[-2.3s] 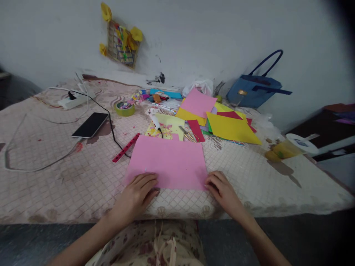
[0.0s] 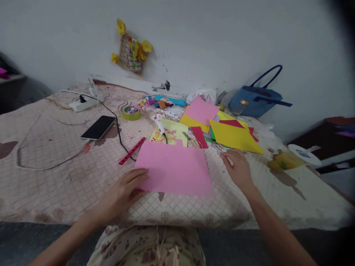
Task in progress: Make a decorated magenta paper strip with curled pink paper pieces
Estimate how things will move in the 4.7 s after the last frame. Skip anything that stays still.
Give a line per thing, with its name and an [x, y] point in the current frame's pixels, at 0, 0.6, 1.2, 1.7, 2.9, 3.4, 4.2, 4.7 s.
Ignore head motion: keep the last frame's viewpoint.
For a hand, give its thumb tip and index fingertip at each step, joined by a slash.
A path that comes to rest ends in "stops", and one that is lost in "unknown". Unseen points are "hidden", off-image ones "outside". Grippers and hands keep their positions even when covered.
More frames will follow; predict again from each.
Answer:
red plastic ruler: [133, 151] [130, 148] [122, 142] stops
left hand: [142, 190]/[149, 176] [127, 151]/[129, 145] [146, 196]/[153, 189] [146, 191]/[150, 188] [165, 183]/[162, 187] [165, 182]/[162, 185] [175, 184]/[172, 186] [174, 189]/[173, 188]
right hand: [222, 158]/[219, 155] [200, 201]/[192, 182] [204, 196]/[196, 189] [199, 195]/[193, 191] [184, 184]/[185, 187] [189, 184]/[191, 187] [201, 183]/[202, 187] [201, 171]/[195, 165]

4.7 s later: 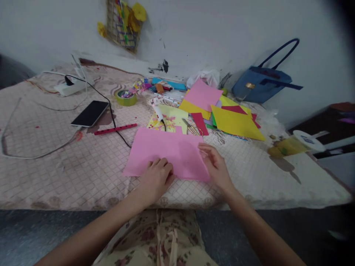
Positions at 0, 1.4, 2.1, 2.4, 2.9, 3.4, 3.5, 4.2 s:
left hand: [173, 175]/[171, 174] [176, 170]/[173, 171] stops
right hand: [201, 157]/[195, 151] [185, 169]/[188, 173] [192, 169]/[194, 173] [194, 168]/[196, 173] [208, 168]/[208, 175] [203, 169]/[206, 174] [204, 169]/[207, 174] [184, 167]/[179, 163]

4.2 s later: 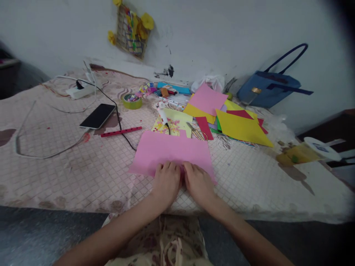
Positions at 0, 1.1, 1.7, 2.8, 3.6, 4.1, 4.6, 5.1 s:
left hand: [179, 175]/[178, 174] [152, 174]/[150, 175] [134, 172]/[133, 174] [132, 171]/[131, 170] [135, 185]/[157, 180] [113, 189]/[130, 177] [150, 194]/[161, 184] [163, 177]/[160, 177]
right hand: [188, 172]/[183, 168] [174, 171]/[170, 168] [169, 171]/[167, 167] [170, 170]/[167, 163] [171, 170]/[165, 162] stops

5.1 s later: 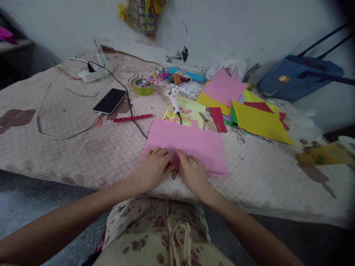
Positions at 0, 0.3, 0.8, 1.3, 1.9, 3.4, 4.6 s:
left hand: [173, 166]/[170, 165] [173, 163]/[171, 165] [176, 163]/[171, 164] [177, 164]/[171, 164] [179, 165]/[172, 164] [182, 166]/[172, 163] [174, 162]/[169, 162]
right hand: [182, 161]/[177, 152] [182, 161]/[178, 152] [188, 161]/[186, 153] [198, 161]/[197, 154] [212, 164]/[212, 157] [211, 194]/[205, 176] [186, 164]/[184, 163]

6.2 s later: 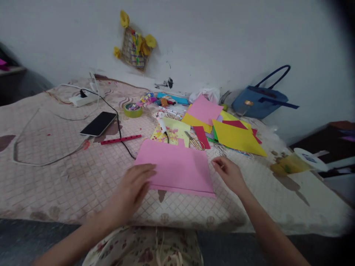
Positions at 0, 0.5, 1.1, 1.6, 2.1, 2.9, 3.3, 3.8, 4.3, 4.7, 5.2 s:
gold-handled scissors: [194, 140] [195, 139] [221, 127] [214, 146] [198, 148] [190, 128] [193, 112] [203, 150] [204, 153] [192, 149] [181, 135]
left hand: [149, 185]/[158, 176] [199, 227]/[204, 196] [173, 213]/[182, 191] [165, 195]/[173, 176] [144, 136]/[145, 133] [141, 138]/[141, 138] [130, 138]/[131, 133] [140, 141]/[143, 134] [156, 141]/[158, 139] [163, 143]/[166, 139] [162, 143]/[163, 136]
right hand: [213, 163]/[212, 164] [193, 143]/[198, 144] [217, 126]/[216, 127] [208, 149]/[210, 151] [197, 154]/[199, 156] [195, 134]/[194, 133] [193, 118]/[194, 118] [204, 153]/[206, 153] [206, 160]/[205, 158] [196, 154]/[192, 149] [184, 140]/[182, 138]

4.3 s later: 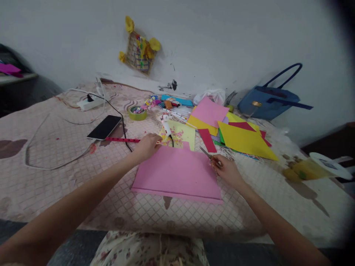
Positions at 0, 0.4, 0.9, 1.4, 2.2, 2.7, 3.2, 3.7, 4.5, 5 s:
large pink paper sheet with a tab: [177, 173] [177, 172] [177, 172] [176, 163] [176, 159] [177, 158] [177, 159] [175, 158] [174, 161] [177, 163]
gold-handled scissors: [210, 157] [197, 153] [186, 138] [186, 134] [220, 174] [232, 189] [234, 193] [237, 193] [236, 177] [236, 177]
left hand: [160, 145]/[162, 143] [168, 147]/[170, 142] [166, 147]/[167, 139] [166, 142]/[168, 135] [190, 197]/[201, 183] [199, 186]/[211, 186] [202, 194]/[218, 191] [202, 194]/[218, 194] [206, 204]/[210, 189] [184, 213]/[187, 186]
right hand: [212, 164]/[211, 162] [201, 158]/[197, 153] [189, 143]/[187, 141] [187, 137]/[187, 137] [221, 180]/[223, 176] [238, 197]/[239, 192] [239, 201]/[243, 196] [243, 200]/[245, 195] [227, 197]/[218, 185] [215, 205]/[208, 189]

